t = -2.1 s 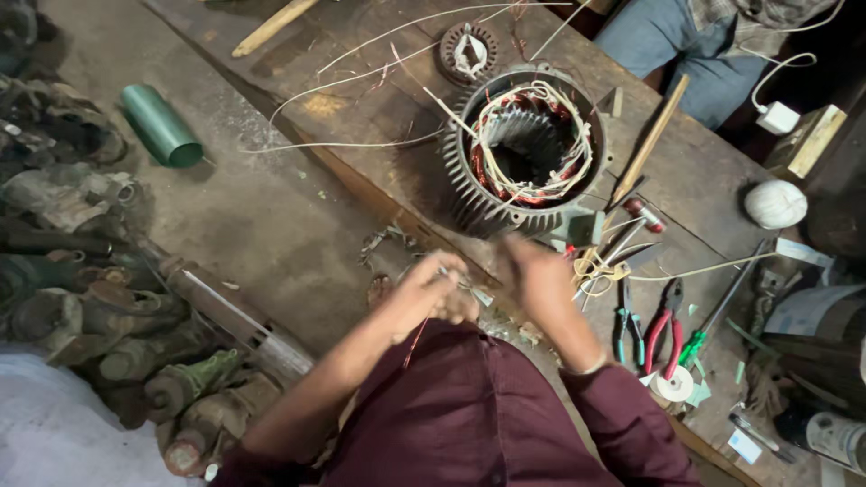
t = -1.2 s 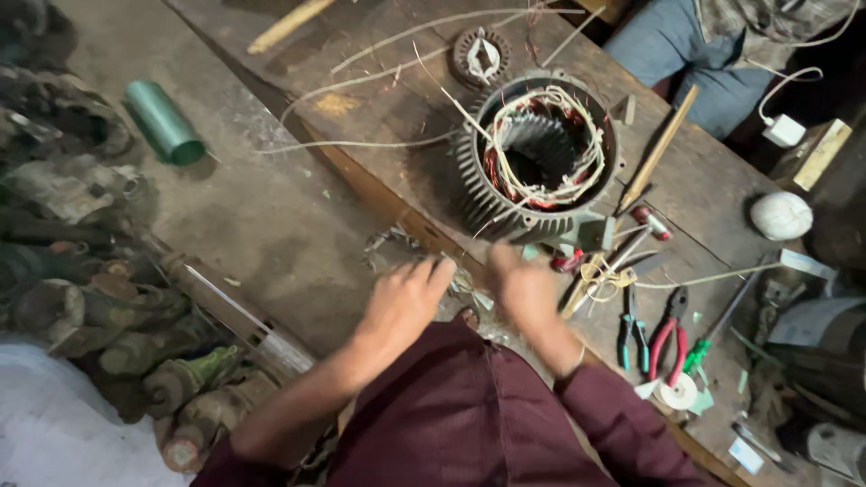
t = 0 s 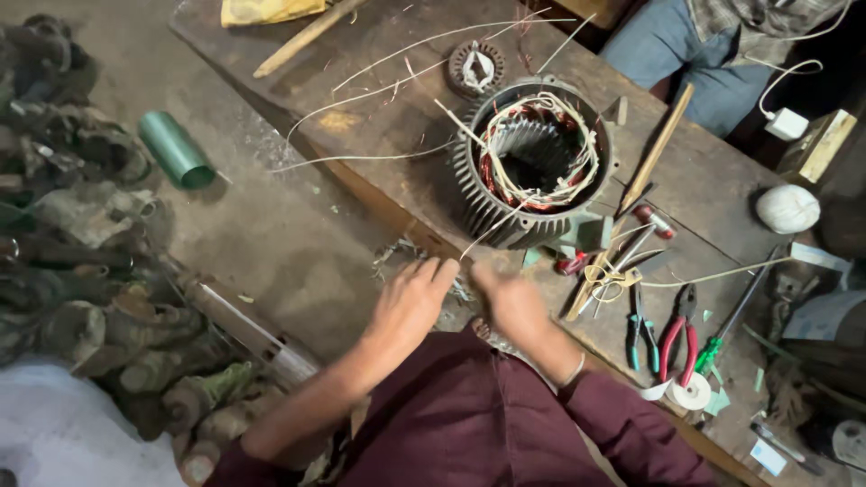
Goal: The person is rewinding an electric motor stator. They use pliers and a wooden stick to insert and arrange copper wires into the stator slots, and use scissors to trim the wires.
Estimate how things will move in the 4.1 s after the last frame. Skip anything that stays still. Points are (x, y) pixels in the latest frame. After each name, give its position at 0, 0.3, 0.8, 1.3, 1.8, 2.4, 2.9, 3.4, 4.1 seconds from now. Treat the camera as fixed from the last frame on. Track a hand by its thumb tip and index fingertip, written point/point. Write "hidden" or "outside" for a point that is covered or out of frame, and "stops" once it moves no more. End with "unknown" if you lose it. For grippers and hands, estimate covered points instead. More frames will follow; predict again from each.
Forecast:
thin dark scraping blade: (479, 281) (496, 264) (489, 267) (514, 266) (465, 277) (480, 267) stops
left hand: (432, 280)/(443, 265) (429, 274)/(447, 249) (429, 279)/(437, 267) (444, 263)/(448, 257) (429, 280)/(436, 266) (461, 282)/(469, 280) (436, 283)/(449, 271) (435, 282)/(447, 266) (439, 280)/(455, 271)
right hand: (485, 277)/(485, 265) (510, 256)/(516, 251) (482, 273)/(491, 263) (502, 267)/(510, 260) (479, 284)/(486, 267) (482, 274)/(491, 263) (482, 279)/(499, 263) (485, 279)/(494, 260) (508, 274)/(511, 265)

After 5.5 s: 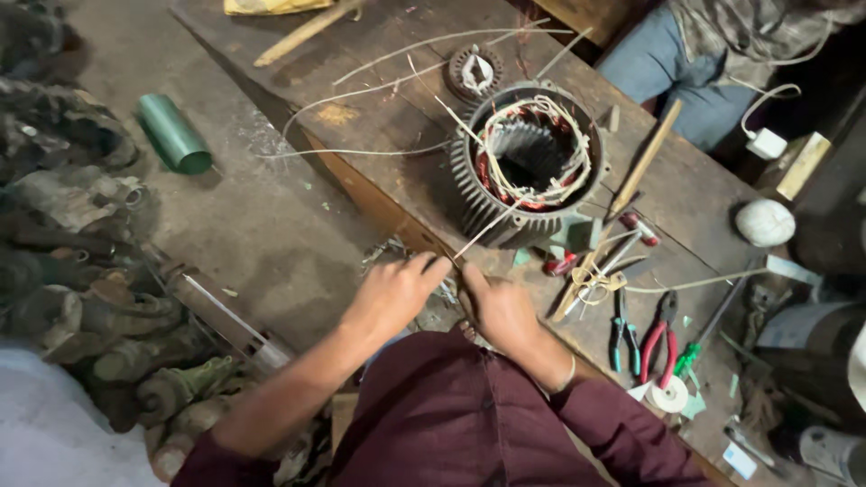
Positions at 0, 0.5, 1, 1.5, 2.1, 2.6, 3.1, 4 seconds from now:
thin dark scraping blade: (457, 273) (467, 274) (480, 267) (456, 273) (463, 269) (453, 267) (536, 211) (528, 222)
left hand: (422, 280)/(442, 261) (434, 276)/(441, 266) (425, 280)/(452, 261) (422, 281)/(434, 268) (421, 280)/(442, 264) (425, 280)/(432, 270) (442, 268)/(445, 254) (444, 274)/(450, 255)
right hand: (488, 276)/(482, 259) (475, 280)/(476, 265) (473, 271)/(486, 260) (469, 272)/(476, 261) (472, 265)/(484, 258) (468, 273)/(472, 254) (522, 245)/(534, 240) (516, 249)/(529, 249)

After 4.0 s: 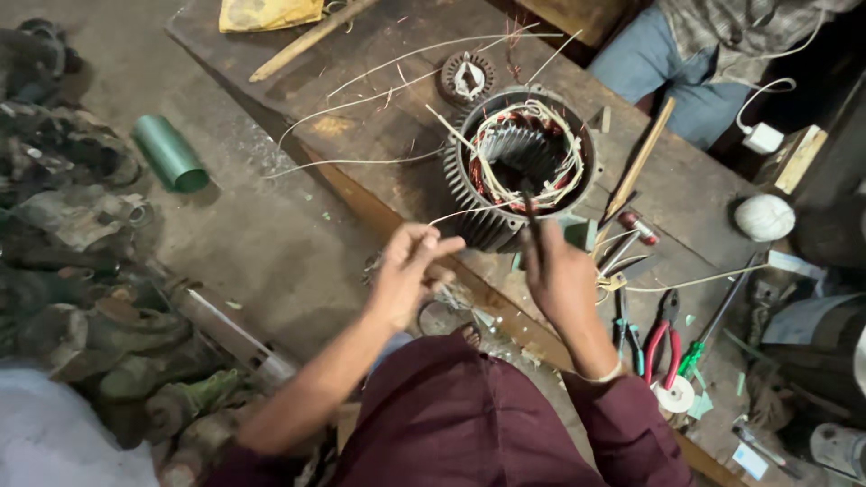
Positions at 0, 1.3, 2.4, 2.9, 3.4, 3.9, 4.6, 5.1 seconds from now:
finned motor stator with copper windings: (520, 166) (520, 166) (546, 166) (544, 135) stops
thin dark scraping blade: (532, 219) (673, 264) (679, 228) stops
left hand: (447, 270)/(453, 251) (421, 133)/(427, 130) (449, 205)/(438, 190) (517, 186)/(529, 170) (582, 235)/(588, 224) stops
right hand: (520, 243)/(532, 243) (652, 277)/(673, 269) (645, 168)/(658, 166) (610, 266)/(587, 267) (580, 273)/(570, 262) (603, 261)/(604, 252) (604, 264)/(602, 265) (606, 263)/(596, 273)

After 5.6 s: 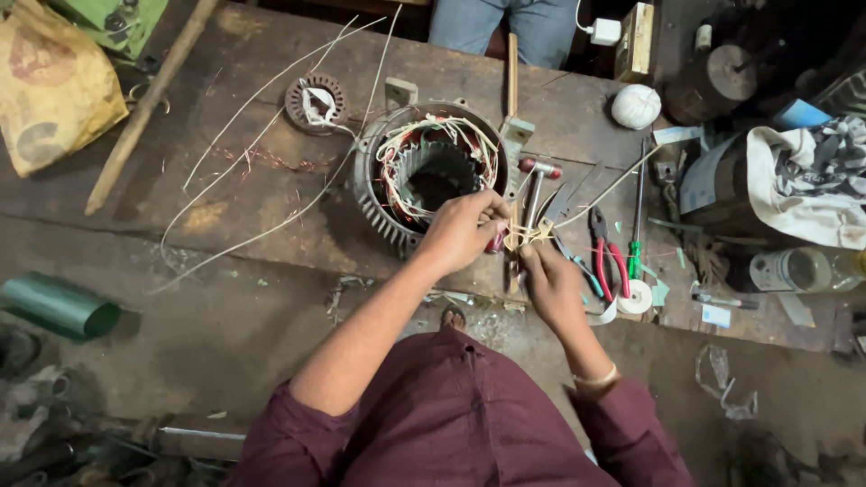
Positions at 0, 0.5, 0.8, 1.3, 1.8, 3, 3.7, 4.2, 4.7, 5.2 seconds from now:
teal-handled long-nose pliers: (579, 265) (579, 265) (579, 265) (579, 265) (579, 265) (558, 263) (509, 260) (493, 246) (542, 306) (566, 305)
left hand: (502, 221)/(504, 211) (507, 227)/(507, 216) (503, 228)/(510, 218) (504, 229)/(507, 218) (507, 226)/(506, 215) (478, 233)/(492, 230) (484, 268)/(485, 258) (483, 271)/(483, 256) (327, 293)/(330, 286) (362, 277)/(364, 278)
right hand: (531, 242)/(520, 247) (530, 259)/(523, 272) (515, 245)/(522, 235) (521, 249)/(523, 242) (523, 250)/(526, 247) (559, 287)/(577, 276) (511, 276)/(509, 247) (495, 264)/(494, 239) (544, 320)/(539, 295) (559, 314)/(556, 301)

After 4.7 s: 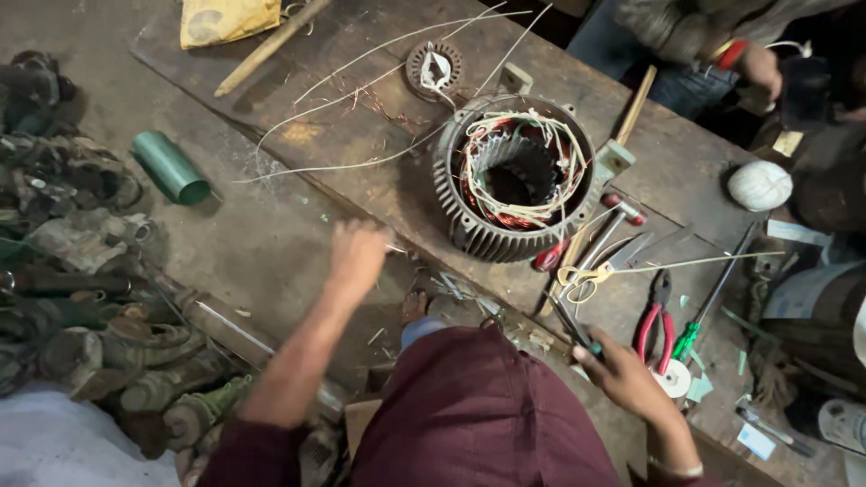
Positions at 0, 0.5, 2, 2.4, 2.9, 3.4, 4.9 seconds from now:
teal-handled long-nose pliers: (579, 333) (604, 344) (498, 237) (501, 239) (506, 240) (476, 235) (508, 234)
red-handled combination pliers: (658, 318) (658, 318) (625, 331) (555, 322) (544, 337) (573, 329) (563, 323)
left hand: (383, 240)/(388, 235) (419, 237)/(420, 239) (476, 249)/(468, 235) (478, 252)/(472, 235) (481, 256)/(475, 236) (451, 240)/(443, 226) (474, 257)/(460, 236)
right hand: (575, 349)/(580, 324) (594, 351)/(596, 337) (616, 336)/(610, 343) (540, 338)/(553, 348) (518, 351)/(535, 307) (533, 333)/(554, 311) (538, 343)/(556, 336)

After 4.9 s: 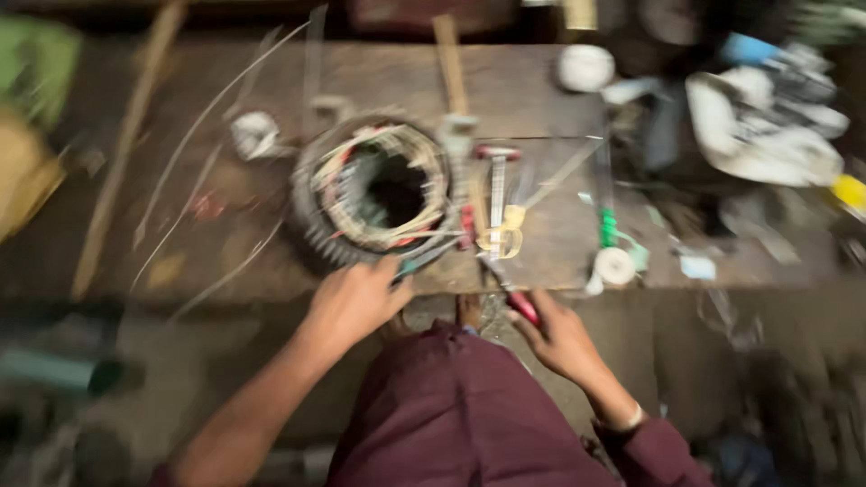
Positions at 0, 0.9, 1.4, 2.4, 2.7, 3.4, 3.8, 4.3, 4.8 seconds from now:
finned motor stator with copper windings: (377, 188) (377, 188) (377, 188) (370, 187) (371, 192) (366, 173) stops
teal-handled long-nose pliers: (419, 260) (418, 258) (421, 256) (516, 192) stops
red-handled combination pliers: (516, 299) (512, 291) (520, 299) (560, 227) (572, 205) stops
left hand: (408, 286)/(384, 274) (409, 282)/(388, 273) (409, 279)/(387, 270) (352, 224)/(304, 218) (332, 227)/(306, 211) (418, 267)/(397, 247) (402, 247)/(400, 237) (395, 228)/(390, 230) (396, 227)/(389, 232)
right hand: (508, 319)/(519, 302) (511, 311)/(522, 304) (509, 303)/(511, 308) (475, 133)/(464, 127) (463, 136)/(460, 142) (425, 258)/(406, 232) (415, 238)/(407, 227) (413, 215)/(414, 210) (414, 218)/(414, 213)

